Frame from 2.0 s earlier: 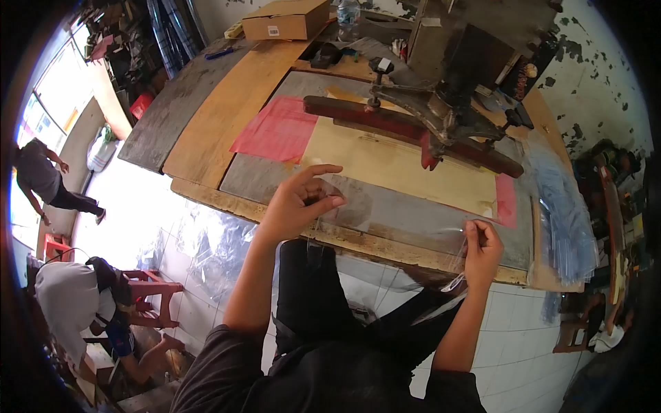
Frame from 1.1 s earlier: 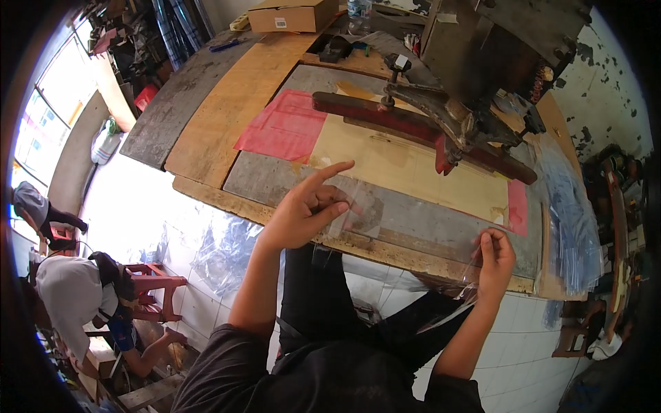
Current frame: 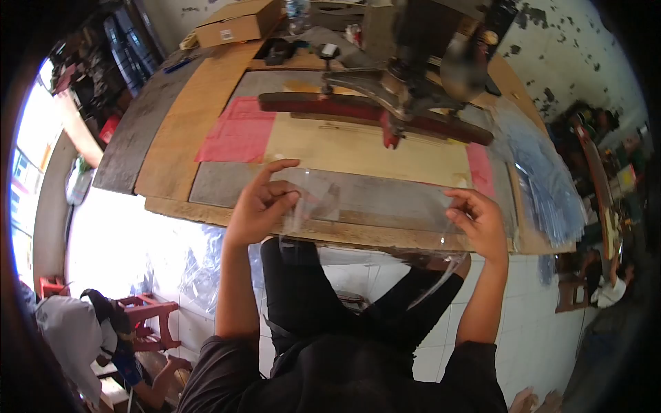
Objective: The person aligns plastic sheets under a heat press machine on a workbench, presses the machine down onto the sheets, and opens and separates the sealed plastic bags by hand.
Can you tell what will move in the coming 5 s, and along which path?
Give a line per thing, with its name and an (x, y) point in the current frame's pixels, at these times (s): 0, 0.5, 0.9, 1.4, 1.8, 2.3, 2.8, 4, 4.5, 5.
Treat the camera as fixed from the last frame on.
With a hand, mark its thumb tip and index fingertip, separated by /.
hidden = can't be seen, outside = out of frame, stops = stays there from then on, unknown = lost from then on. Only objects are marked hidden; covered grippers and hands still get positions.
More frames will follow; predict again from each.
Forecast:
right hand: (446, 215)/(447, 194) (451, 220)/(449, 206) (452, 219)/(454, 212) (455, 206)/(456, 206) (451, 201)/(458, 201) (453, 200)/(459, 198) (451, 196)/(457, 195) (462, 203)/(460, 188) (460, 205)/(457, 195) (456, 209)/(455, 203)

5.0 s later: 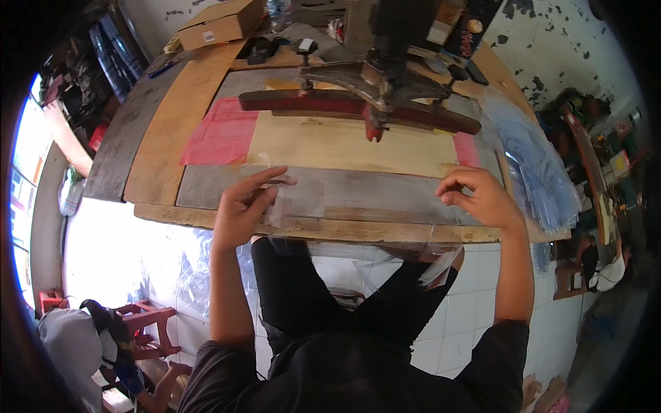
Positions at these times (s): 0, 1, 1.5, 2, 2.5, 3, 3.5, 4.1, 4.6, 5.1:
clear plastic bag sheet: (359, 219) (353, 221) (360, 219) (360, 220) (358, 219) (357, 218) (359, 210) (368, 195) (370, 189) (370, 187)
left hand: (272, 191)/(281, 169) (274, 193)/(284, 169) (270, 192)/(279, 169) (271, 192)/(279, 168) (273, 192)/(280, 167) (274, 191)/(281, 170) (281, 184)/(288, 164) (296, 156)/(304, 140) (300, 162)/(305, 142) (307, 169)/(305, 140)
right hand: (444, 199)/(443, 194) (440, 195)/(446, 195) (445, 188)/(449, 189) (445, 189)/(449, 187) (443, 186)/(453, 181) (443, 183)/(449, 177) (439, 168)/(443, 161) (427, 146)/(427, 143) (432, 156)/(430, 149) (427, 176)/(430, 150)

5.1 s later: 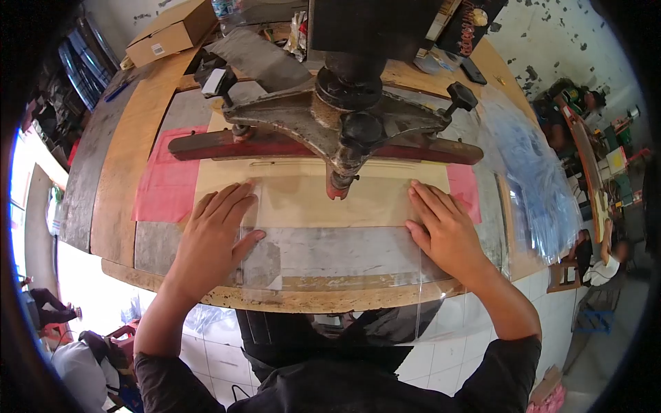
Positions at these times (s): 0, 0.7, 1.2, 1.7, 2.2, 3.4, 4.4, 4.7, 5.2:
clear plastic bag sheet: (336, 253) (338, 243) (328, 250) (329, 246) (325, 242) (326, 243) (327, 240) (326, 241) (334, 241)
left hand: (257, 234)/(250, 198) (260, 222)/(255, 185) (261, 222)/(252, 184) (261, 220)/(252, 183) (261, 219)/(253, 183) (253, 226)/(264, 189) (252, 231)/(254, 192) (250, 229)/(254, 186) (251, 218)/(256, 189)
right hand: (410, 225)/(415, 192) (413, 212)/(419, 179) (415, 211)/(414, 176) stops

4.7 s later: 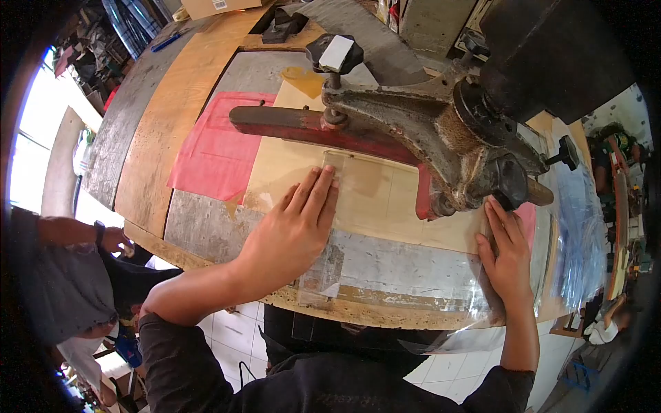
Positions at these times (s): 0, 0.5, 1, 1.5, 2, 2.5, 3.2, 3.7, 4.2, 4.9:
clear plastic bag sheet: (395, 256) (401, 259) (398, 257) (398, 257) (394, 255) (395, 255) (397, 252) (402, 249) (394, 278) (395, 266)
left hand: (314, 227)/(329, 181) (318, 216)/(331, 185) (321, 216)/(332, 186) (323, 214)/(331, 188) (321, 217)/(331, 187) (321, 217)/(330, 186) (324, 217)/(328, 189) (309, 231)/(320, 204) (264, 301)/(265, 276) (273, 293)/(251, 270)
right hand: (480, 239)/(490, 204) (480, 240)/(491, 206) (479, 240)/(492, 206) (480, 240)/(492, 206) (479, 239)/(489, 207) (481, 239)/(489, 212) (481, 240)/(491, 209) (495, 269)/(499, 233) (491, 349)/(508, 328) (475, 366)/(497, 337)

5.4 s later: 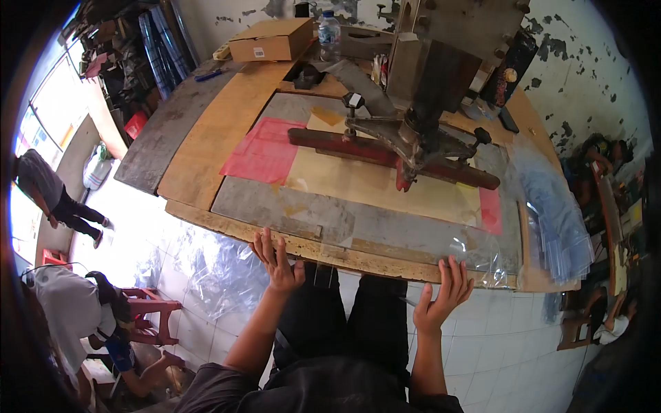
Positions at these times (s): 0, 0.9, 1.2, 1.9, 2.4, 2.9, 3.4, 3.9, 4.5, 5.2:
clear plastic bag sheet: (390, 227) (390, 227) (390, 227) (390, 227) (390, 227) (390, 227) (390, 227) (390, 227) (398, 232) (412, 252)
right hand: (428, 283)/(442, 263) (436, 287)/(447, 265) (465, 288)/(474, 266) (474, 272)/(476, 258) (474, 273)/(476, 259) (473, 273)/(475, 258) (476, 273)/(477, 256) (485, 267)/(483, 256) (463, 205)/(468, 198) (494, 249)/(492, 246)

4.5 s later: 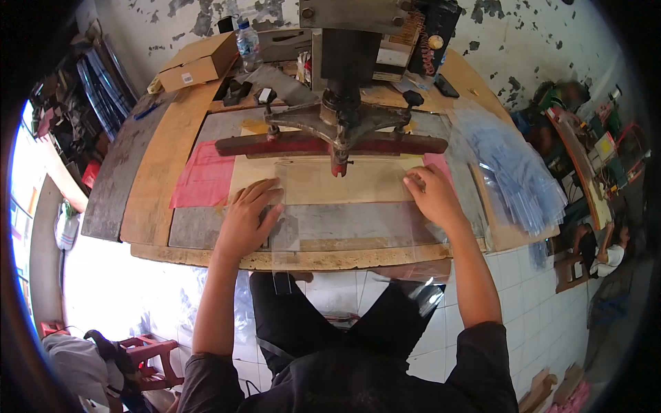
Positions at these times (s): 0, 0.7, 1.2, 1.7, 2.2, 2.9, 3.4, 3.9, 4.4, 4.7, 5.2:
clear plastic bag sheet: (346, 222) (361, 239) (362, 233) (328, 235) (363, 287) (278, 305) (310, 290) (324, 292) (338, 315) (338, 302) (345, 293)
left hand: (278, 208)/(279, 192) (288, 215)/(281, 198) (276, 211)/(277, 205) (378, 288)/(368, 265) (371, 293)/(369, 283) (193, 301)/(201, 291) (217, 256)/(213, 255) (319, 295)/(309, 297) (317, 315)/(298, 317) (323, 292)/(308, 297) (334, 277)/(334, 275)
right hand: (407, 180)/(412, 172) (446, 217)/(443, 214) (446, 217)/(450, 201) (416, 227)/(412, 212) (399, 247)/(382, 228) (353, 329)/(343, 327) (409, 318)/(413, 315) (375, 343)/(395, 287) (351, 314)/(333, 278) (346, 293)/(331, 264) (346, 284)/(347, 258)

